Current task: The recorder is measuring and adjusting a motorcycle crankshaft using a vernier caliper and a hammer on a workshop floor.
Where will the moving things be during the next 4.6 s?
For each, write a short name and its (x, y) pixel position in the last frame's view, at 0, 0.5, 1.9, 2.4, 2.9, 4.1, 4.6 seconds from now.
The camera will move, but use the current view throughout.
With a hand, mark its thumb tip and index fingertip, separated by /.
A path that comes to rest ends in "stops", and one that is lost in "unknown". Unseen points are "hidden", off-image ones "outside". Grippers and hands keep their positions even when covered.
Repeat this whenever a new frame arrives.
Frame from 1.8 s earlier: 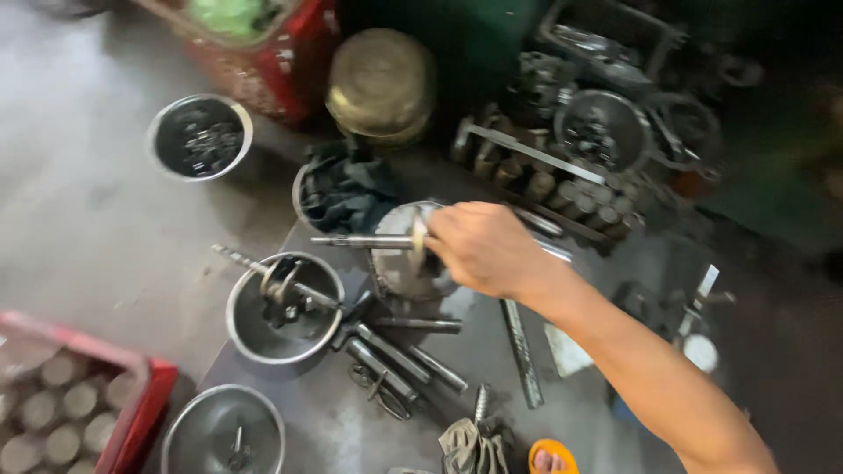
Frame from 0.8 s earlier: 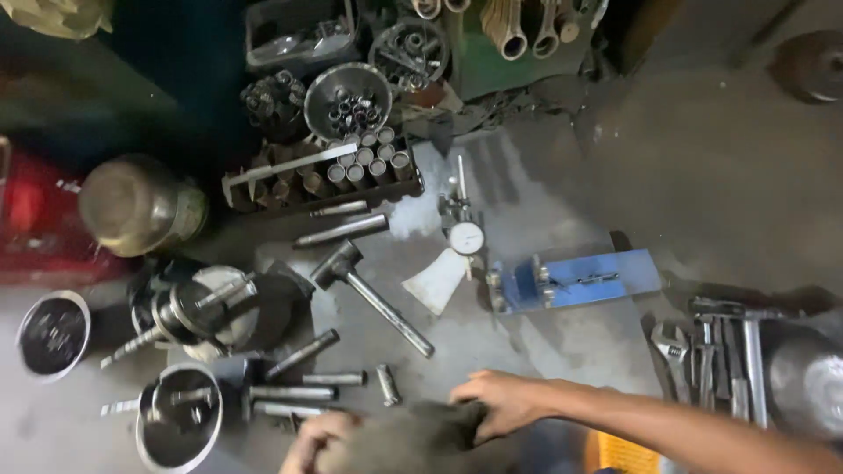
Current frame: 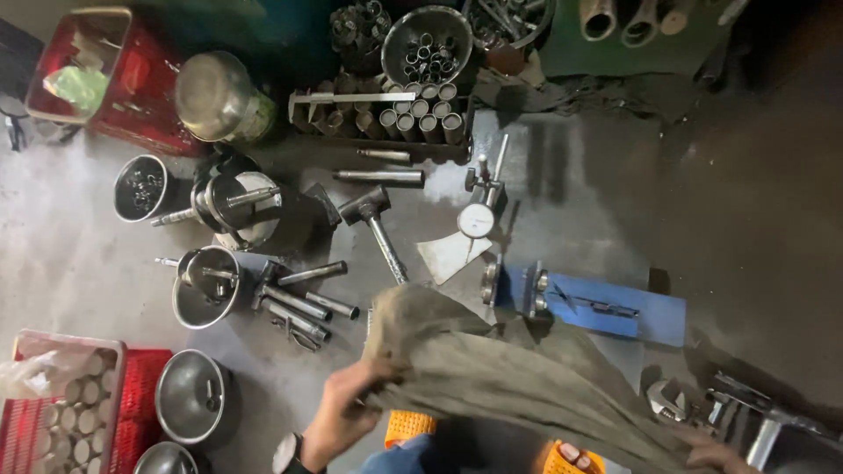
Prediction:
steel motorcycle crankshaft: (217, 201) (217, 201) (217, 201) (217, 201) (218, 211) (517, 289) (517, 300)
olive-grey cloth rag: (507, 375) (513, 411) stops
left hand: (374, 405)/(392, 375) (425, 399)/(423, 390) (503, 316)/(503, 259) (273, 284)/(260, 277) (183, 206)/(181, 192) (517, 303)/(527, 284) (472, 391)/(497, 369)
right hand: (699, 468)/(680, 451) (588, 468)/(588, 447) (605, 333)/(621, 285) unknown

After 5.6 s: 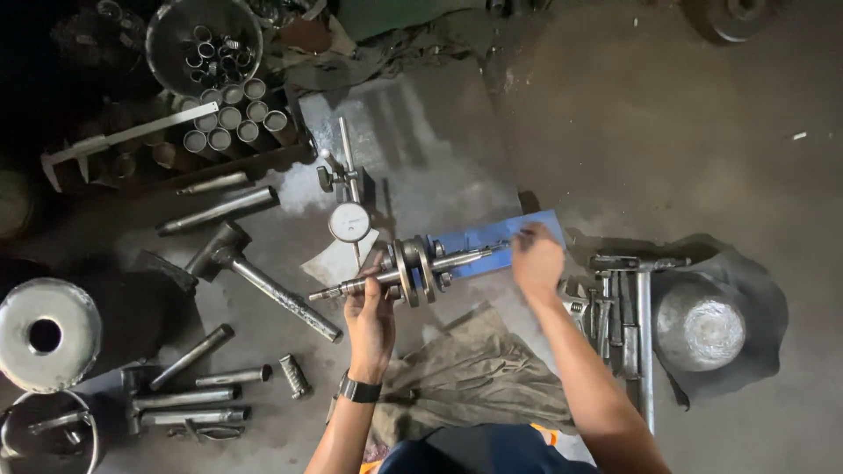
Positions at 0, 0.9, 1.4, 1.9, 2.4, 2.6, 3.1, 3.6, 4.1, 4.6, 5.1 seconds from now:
steel motorcycle crankshaft: (415, 270) (422, 273) stops
left hand: (368, 279)/(375, 265) (376, 283)/(382, 266) (381, 284)/(385, 267) (380, 285)/(383, 268) (404, 298)/(399, 276) (407, 299)/(404, 279) (407, 299)/(407, 279) (401, 299)/(400, 278) (395, 333)/(401, 324) (404, 346)/(412, 338) (405, 347)/(413, 340)
right hand: (512, 238)/(517, 236) (440, 279)/(436, 244) (440, 286)/(431, 249) (439, 283)/(430, 249) (507, 233)/(497, 245) (494, 247)/(488, 268) (485, 270)/(483, 260) (486, 265)/(484, 263) (481, 258)/(482, 268) (443, 283)/(441, 242) (442, 287)/(435, 247)

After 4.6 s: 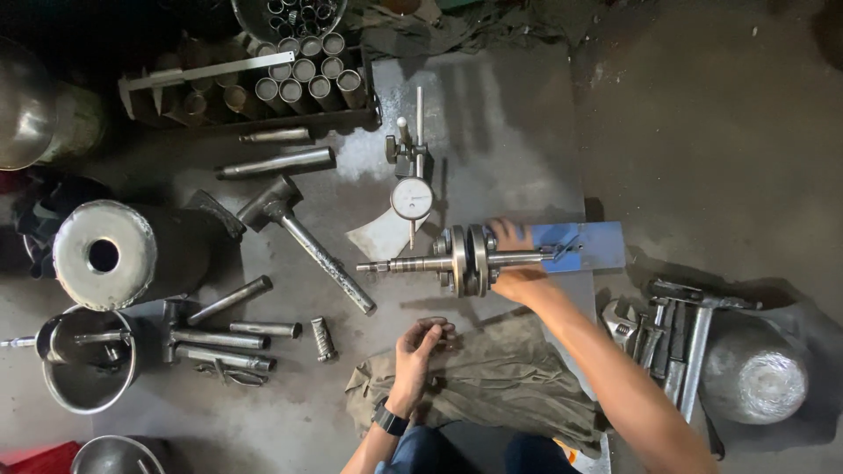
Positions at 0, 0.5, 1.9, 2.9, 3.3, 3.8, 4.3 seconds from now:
left hand: (436, 329)/(445, 323) (437, 330)/(446, 324) (447, 284)/(439, 257) (449, 288)/(444, 263) (447, 289)/(441, 263) (445, 288)/(439, 262) (439, 286)/(436, 266)
right hand: (483, 272)/(488, 230) (481, 275)/(481, 234) (526, 269)/(524, 253) (534, 263)/(530, 259) (537, 254)/(531, 261) (529, 269)/(526, 252) (528, 272)/(528, 250)

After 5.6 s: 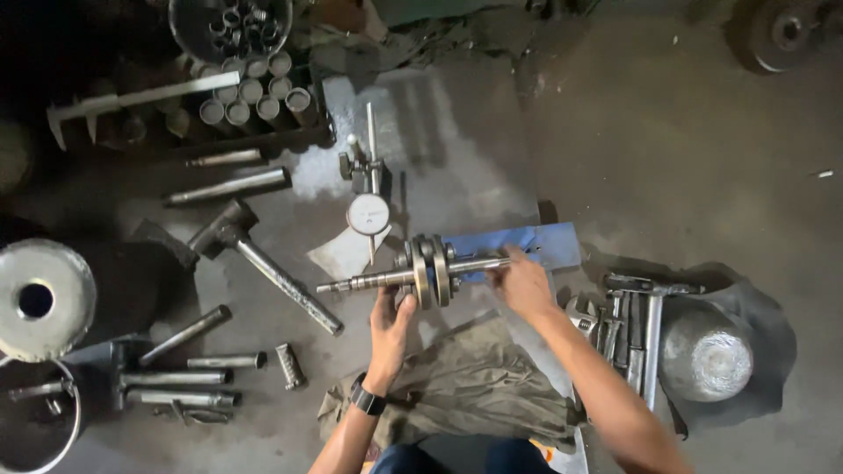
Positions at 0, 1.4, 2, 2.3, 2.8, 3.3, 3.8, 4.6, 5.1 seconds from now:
steel motorcycle crankshaft: (429, 271) (459, 270) (473, 281) stops
dial indicator on magnetic base: (366, 198) (366, 198) (386, 193) (380, 194) stops
left hand: (412, 298)/(400, 272) (403, 295)/(395, 280) (397, 207)/(378, 156) (395, 199)/(375, 158) (392, 201)/(371, 158) stops
right hand: (485, 283)/(484, 271) (531, 251)/(541, 250) (541, 254)/(532, 261) (546, 257)/(535, 266) (544, 254)/(534, 271) (535, 258)/(534, 284) (529, 259)/(530, 284) (527, 275)/(520, 264) (527, 281)/(523, 273)

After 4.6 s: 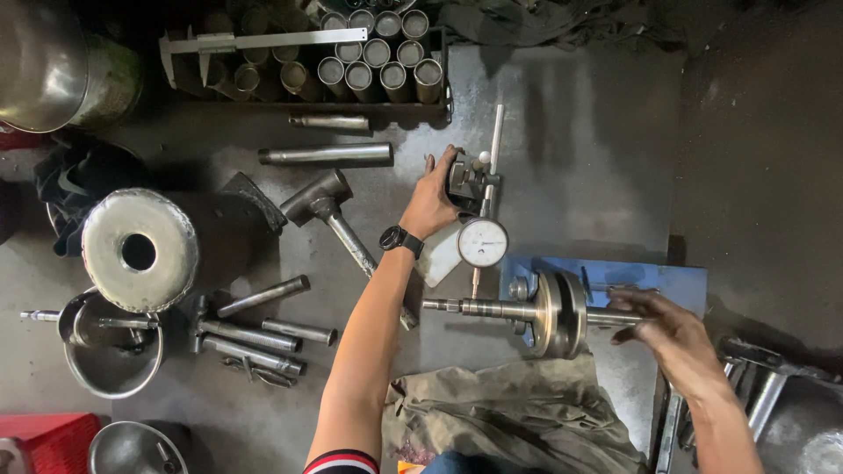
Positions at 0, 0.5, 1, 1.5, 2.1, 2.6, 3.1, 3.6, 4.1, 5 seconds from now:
steel motorcycle crankshaft: (558, 313) (559, 314) (560, 315) (558, 314) (557, 314) (524, 306) (568, 400) (795, 388) outside (698, 438)
dial indicator on magnetic base: (481, 220) (480, 220) (480, 221) (480, 221) (479, 223) (467, 238) stops
left hand: (472, 205)/(456, 145) (471, 203)/(454, 148) (470, 203)/(455, 148) (468, 200)/(455, 149) (461, 210)/(448, 156) (458, 316)/(466, 315) (507, 352)/(558, 364) (745, 457)/(772, 397) (656, 436)/(669, 379) outside/(560, 445)
right hand: (627, 325)/(618, 306) (623, 328)/(618, 315) (638, 305)/(618, 316) (624, 331)/(619, 312) (622, 329)/(616, 299) (592, 307)/(587, 301) (626, 362)/(568, 332) (818, 401)/(814, 396) outside (698, 466)/(757, 402)

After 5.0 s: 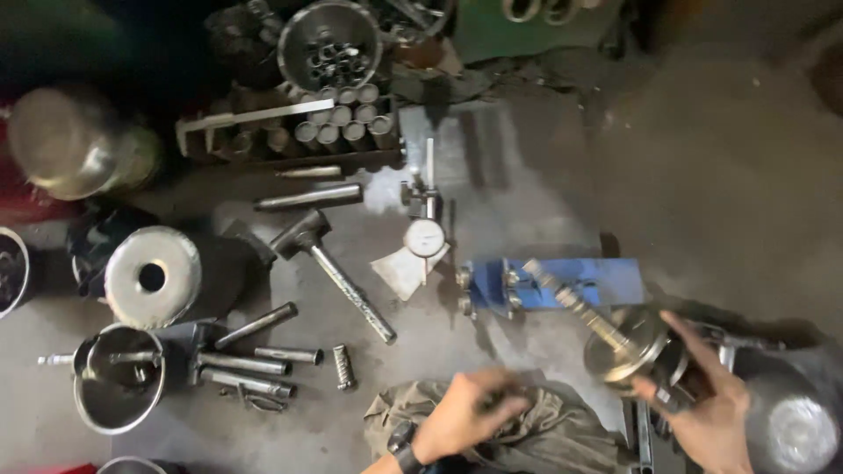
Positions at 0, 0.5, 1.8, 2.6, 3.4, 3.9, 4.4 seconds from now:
steel motorcycle crankshaft: (635, 352) (509, 314) (503, 303) (505, 303) (499, 328) (691, 304) outside
left hand: (525, 412)/(528, 381) (431, 322)/(439, 306) (478, 322)/(460, 290) (478, 318)/(464, 288) (420, 271)/(464, 277) (642, 320)/(639, 263) (579, 316)/(571, 286)
right hand: (638, 374)/(672, 312) (558, 337)/(559, 306) (562, 296)/(559, 311) (570, 296)/(570, 299) (560, 310)/(498, 282) (719, 312)/(708, 303) outside

